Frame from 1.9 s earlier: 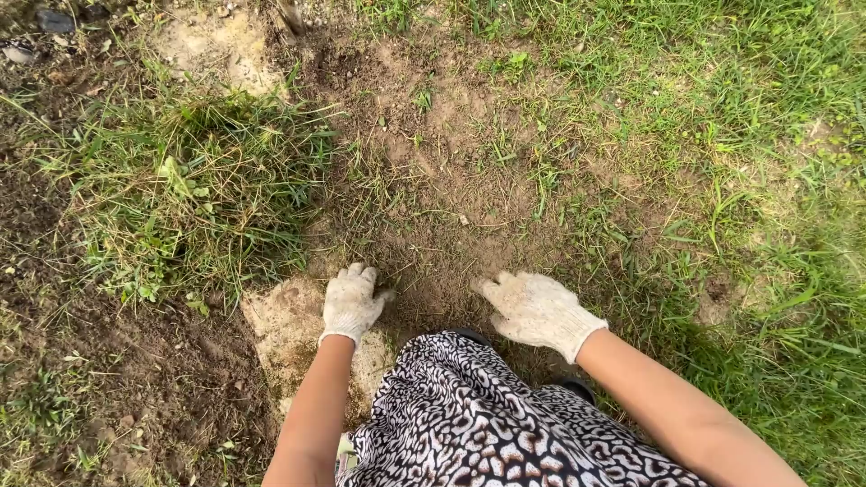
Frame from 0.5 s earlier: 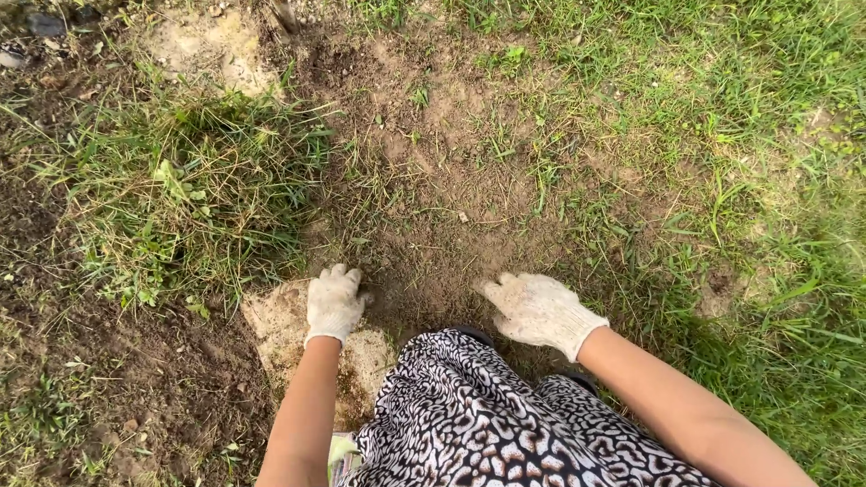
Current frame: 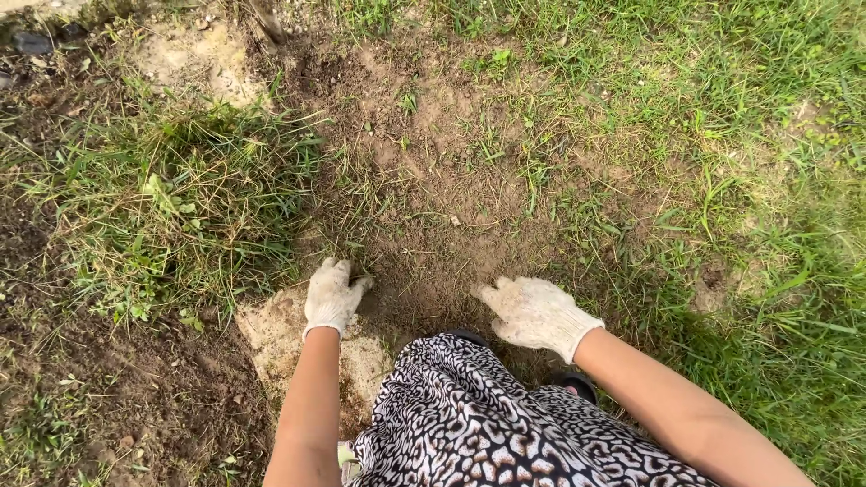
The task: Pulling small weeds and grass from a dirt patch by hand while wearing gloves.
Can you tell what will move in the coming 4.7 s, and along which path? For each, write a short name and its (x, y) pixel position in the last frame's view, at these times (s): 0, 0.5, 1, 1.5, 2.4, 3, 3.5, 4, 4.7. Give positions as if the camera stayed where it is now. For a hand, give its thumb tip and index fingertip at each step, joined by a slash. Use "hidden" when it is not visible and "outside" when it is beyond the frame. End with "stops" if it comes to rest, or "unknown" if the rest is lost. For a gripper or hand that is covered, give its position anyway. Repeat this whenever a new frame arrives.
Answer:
left hand: (368, 280)/(355, 275) (344, 272)/(335, 264) (375, 296)/(372, 287) (354, 279)/(329, 269) (337, 289)/(327, 284) (394, 368)/(393, 345) (346, 325)/(344, 305) (394, 364)/(397, 353) (380, 359)/(386, 346)
right hand: (492, 325)/(488, 298) (489, 324)/(482, 295) (489, 325)/(484, 298) (492, 324)/(488, 299) (498, 338)/(484, 306) (499, 333)/(493, 306) (464, 311)/(453, 282) (394, 333)/(382, 303) (409, 328)/(400, 298)

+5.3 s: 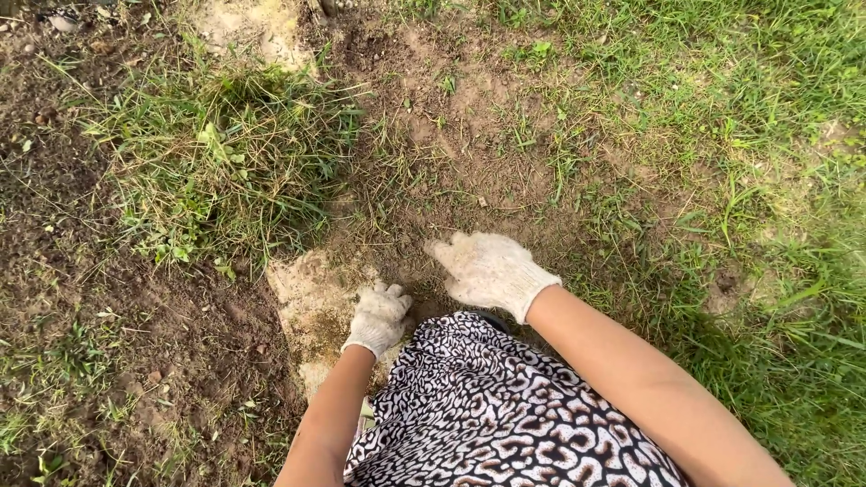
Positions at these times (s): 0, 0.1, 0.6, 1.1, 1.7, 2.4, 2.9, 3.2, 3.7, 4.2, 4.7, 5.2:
left hand: (405, 321)/(404, 309) (402, 320)/(406, 312) (379, 257)/(374, 241) (408, 247)/(400, 217) (462, 261)/(465, 236) (360, 183)/(338, 165) (417, 243)/(379, 184) (410, 253)/(377, 192) (397, 238)/(382, 192) (411, 251)/(377, 192) stops
right hand: (448, 284)/(442, 260) (444, 283)/(439, 259) (443, 279)/(438, 254) (471, 279)/(463, 257) (482, 257)/(477, 247) (497, 238)/(488, 227) (505, 197)/(502, 192) (441, 123)/(434, 120) (441, 156)/(445, 159) (433, 187)/(430, 183) (427, 176)/(427, 148) (448, 142)/(450, 141)

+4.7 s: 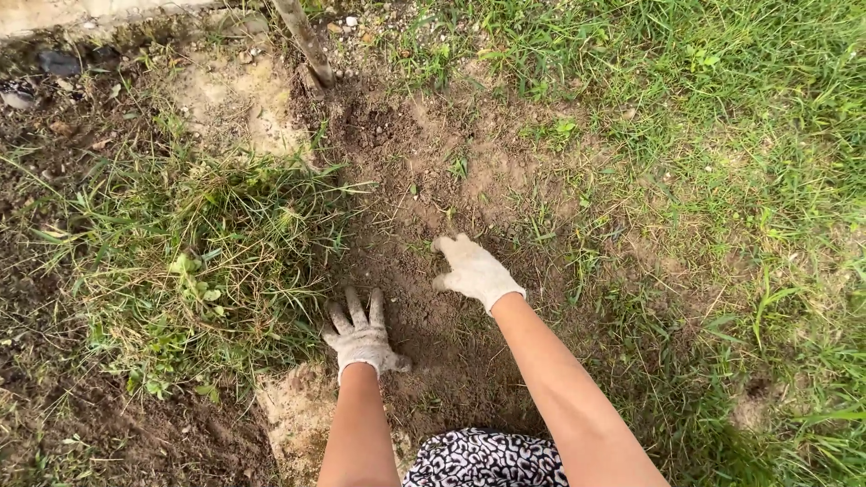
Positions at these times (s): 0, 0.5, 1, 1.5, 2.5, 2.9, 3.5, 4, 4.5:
right hand: (432, 289)/(433, 249) (456, 252)/(458, 244) (454, 289)/(455, 287) (470, 310)/(471, 307) (410, 294)/(410, 296) (425, 261)/(423, 248) (417, 261)/(413, 258) (398, 264)/(397, 248) (385, 263)/(383, 240)

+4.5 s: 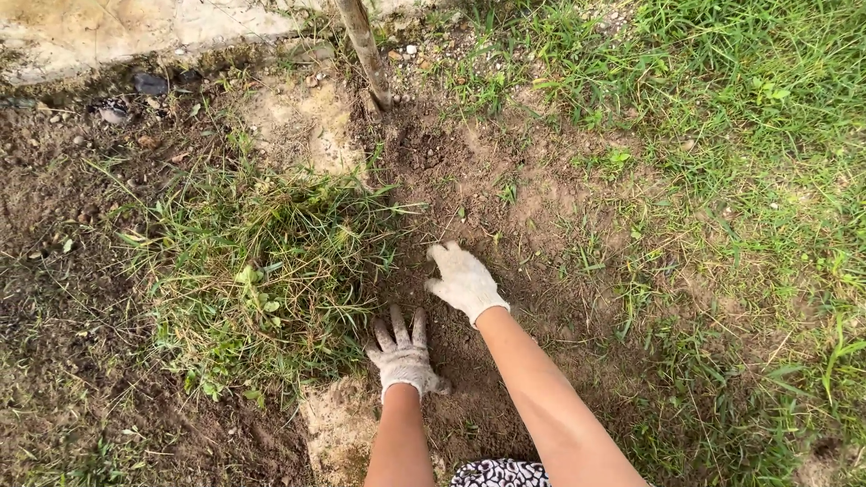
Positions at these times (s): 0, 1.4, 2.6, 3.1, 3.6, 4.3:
right hand: (432, 285)/(429, 262) (437, 268)/(422, 250) (483, 268)/(474, 268) (461, 278)/(458, 250) (495, 256)/(489, 249) (455, 287)/(460, 253)

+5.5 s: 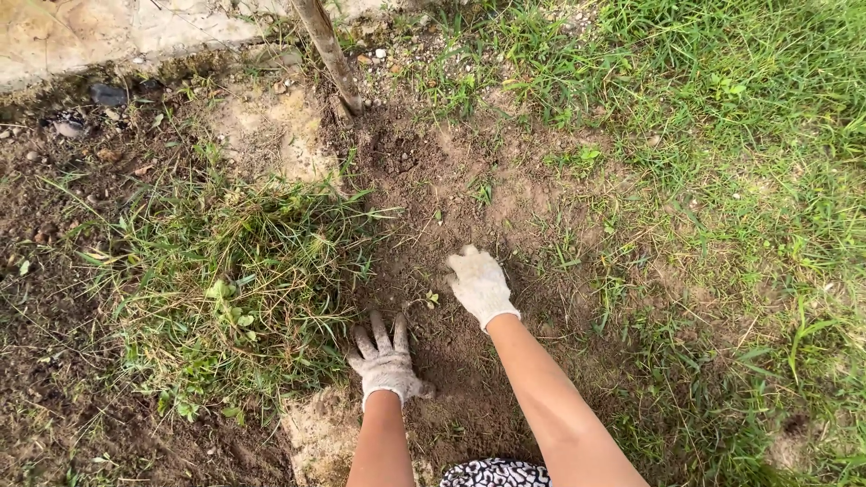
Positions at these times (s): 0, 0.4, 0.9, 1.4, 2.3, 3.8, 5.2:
right hand: (450, 277)/(450, 265) (441, 275)/(444, 246) (430, 280)/(424, 250) (470, 255)/(469, 244) (451, 309)/(440, 303) (496, 302)/(493, 284) (495, 345)/(488, 337)

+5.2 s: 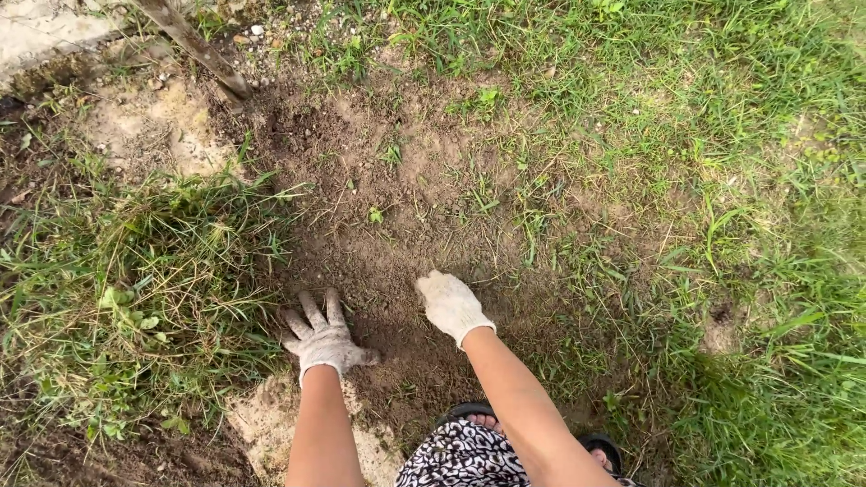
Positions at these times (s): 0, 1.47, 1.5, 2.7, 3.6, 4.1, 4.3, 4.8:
left hand: (383, 356)/(329, 292) (382, 354)/(327, 290) (381, 354)/(327, 290) (382, 350)/(326, 290) (411, 338)/(392, 287) (420, 359)/(388, 286) stops
right hand: (431, 299)/(425, 294) (427, 294)/(435, 273) (423, 303)/(435, 272) (455, 282)/(455, 271) (423, 325)/(416, 322) (430, 319)/(420, 317) (429, 307)/(430, 309) (445, 294)/(443, 287)

